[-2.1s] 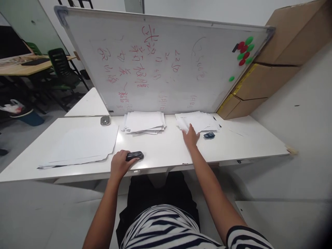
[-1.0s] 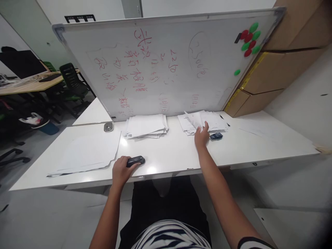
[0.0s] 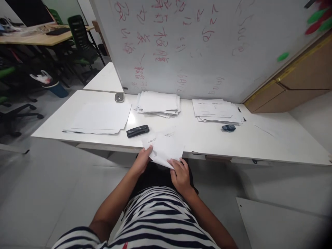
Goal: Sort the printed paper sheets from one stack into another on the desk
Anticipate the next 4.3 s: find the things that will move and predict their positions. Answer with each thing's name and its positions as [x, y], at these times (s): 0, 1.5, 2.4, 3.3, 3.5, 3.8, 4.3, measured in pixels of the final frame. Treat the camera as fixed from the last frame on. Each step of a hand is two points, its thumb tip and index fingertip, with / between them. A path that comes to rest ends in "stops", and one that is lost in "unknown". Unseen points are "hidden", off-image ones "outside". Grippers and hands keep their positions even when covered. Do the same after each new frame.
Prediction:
white paper sheets with blank face: [165, 148] [172, 131] [174, 128] [179, 139] [171, 139] [170, 141] [167, 146]
left hand: [153, 144]/[157, 144] [159, 138]/[161, 133] [158, 133]/[157, 129] [145, 131]/[145, 127] [138, 126]/[137, 130] [137, 128]/[138, 133] [132, 127]/[136, 133]
right hand: [174, 168]/[170, 159] [187, 141]/[188, 134] [187, 135]/[191, 131] [187, 150]/[185, 153] [186, 152]/[184, 151] [185, 150]/[183, 146] [185, 154]/[183, 148]

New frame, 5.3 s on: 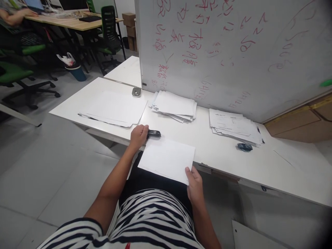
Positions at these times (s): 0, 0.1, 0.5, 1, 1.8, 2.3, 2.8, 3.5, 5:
white paper sheets with blank face: [167, 159] [169, 160] [168, 159] [168, 160] [167, 158] [170, 157] [167, 157] [223, 155] [175, 102]
left hand: [147, 127]/[148, 133] [147, 127]/[148, 134] [148, 128]/[148, 135] [149, 128]/[148, 135] [152, 130]/[150, 134] [152, 131]/[152, 132] [150, 130]/[149, 127] [154, 131]/[155, 130] [167, 131]/[166, 125]
right hand: [187, 169]/[184, 161] [188, 168]/[185, 161] [186, 168]/[185, 160] [185, 169]/[184, 161] [183, 168]/[184, 161] [182, 167]/[183, 160] [186, 164]/[184, 157] [227, 171]/[225, 169] [216, 122]/[218, 120]

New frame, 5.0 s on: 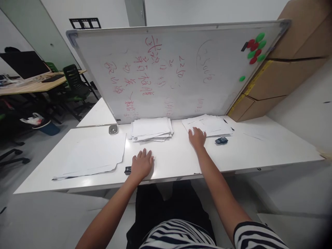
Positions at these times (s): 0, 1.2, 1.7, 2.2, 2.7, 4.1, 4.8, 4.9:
paper sheets with emblem and title: [200, 124] [199, 124] [197, 124] [181, 164] [184, 155] [179, 168] [171, 191] [170, 192]
left hand: [152, 158]/[151, 152] [152, 155]/[152, 152] [152, 154]/[148, 151] [168, 166]/[165, 159] [172, 164]/[165, 156] [154, 171]/[151, 162] [141, 162]/[140, 166] [141, 161]/[140, 166]
right hand: [191, 131]/[193, 128] [194, 131]/[192, 131] [203, 130]/[199, 130] [206, 167]/[206, 170] [203, 162]/[201, 157] [194, 168]/[194, 163] [185, 189]/[184, 184] [184, 189]/[183, 184]

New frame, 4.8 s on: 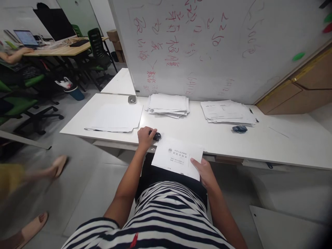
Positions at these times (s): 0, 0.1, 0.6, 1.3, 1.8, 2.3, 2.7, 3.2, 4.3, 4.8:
paper sheets with emblem and title: [177, 157] [176, 158] [171, 156] [171, 156] [196, 144] [192, 141] [171, 122] [167, 105] stops
right hand: [191, 158]/[190, 156] [190, 158]/[189, 155] [184, 156]/[183, 153] [184, 155]/[182, 153] [214, 145]/[213, 141] [207, 142]/[206, 140] [186, 122]/[186, 119] [182, 106]/[186, 96] [215, 113]/[216, 112] [208, 116]/[210, 113]

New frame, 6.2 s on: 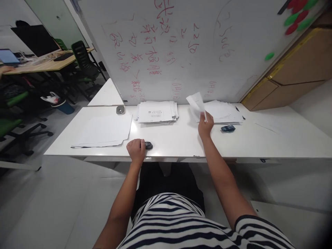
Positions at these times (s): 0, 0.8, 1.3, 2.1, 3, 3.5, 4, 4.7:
paper sheets with letterhead and text: [197, 107] [174, 140] [181, 145] [175, 144] [171, 161] [171, 164] [165, 162] [165, 161]
left hand: [142, 141]/[143, 141] [156, 144]/[155, 141] [166, 146]/[163, 140] [162, 150]/[160, 145] [141, 140]/[142, 145] [139, 140]/[142, 144] [141, 140]/[143, 145] [145, 141]/[146, 142]
right hand: [203, 114]/[202, 110] [203, 147]/[200, 139] [196, 145]/[198, 141] [189, 151]/[190, 151] [181, 165]/[182, 161] [180, 166]/[180, 162] [175, 165]/[175, 159] [173, 162]/[174, 157]

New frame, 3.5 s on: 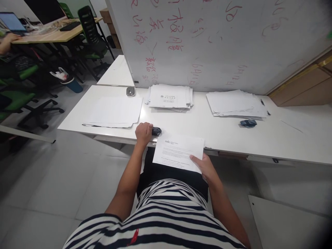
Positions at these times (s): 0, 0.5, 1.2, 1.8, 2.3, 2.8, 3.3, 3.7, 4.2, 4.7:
paper sheets with letterhead and text: [179, 151] [174, 149] [173, 148] [172, 149] [183, 150] [174, 89] [168, 95] stops
right hand: [190, 155]/[190, 151] [186, 153]/[185, 148] [184, 151]/[183, 146] [183, 150]/[183, 146] [202, 152]/[201, 150] [188, 97]/[195, 89] [214, 109]/[220, 105] [218, 110]/[216, 110] [219, 109]/[217, 108] [221, 111]/[218, 108]

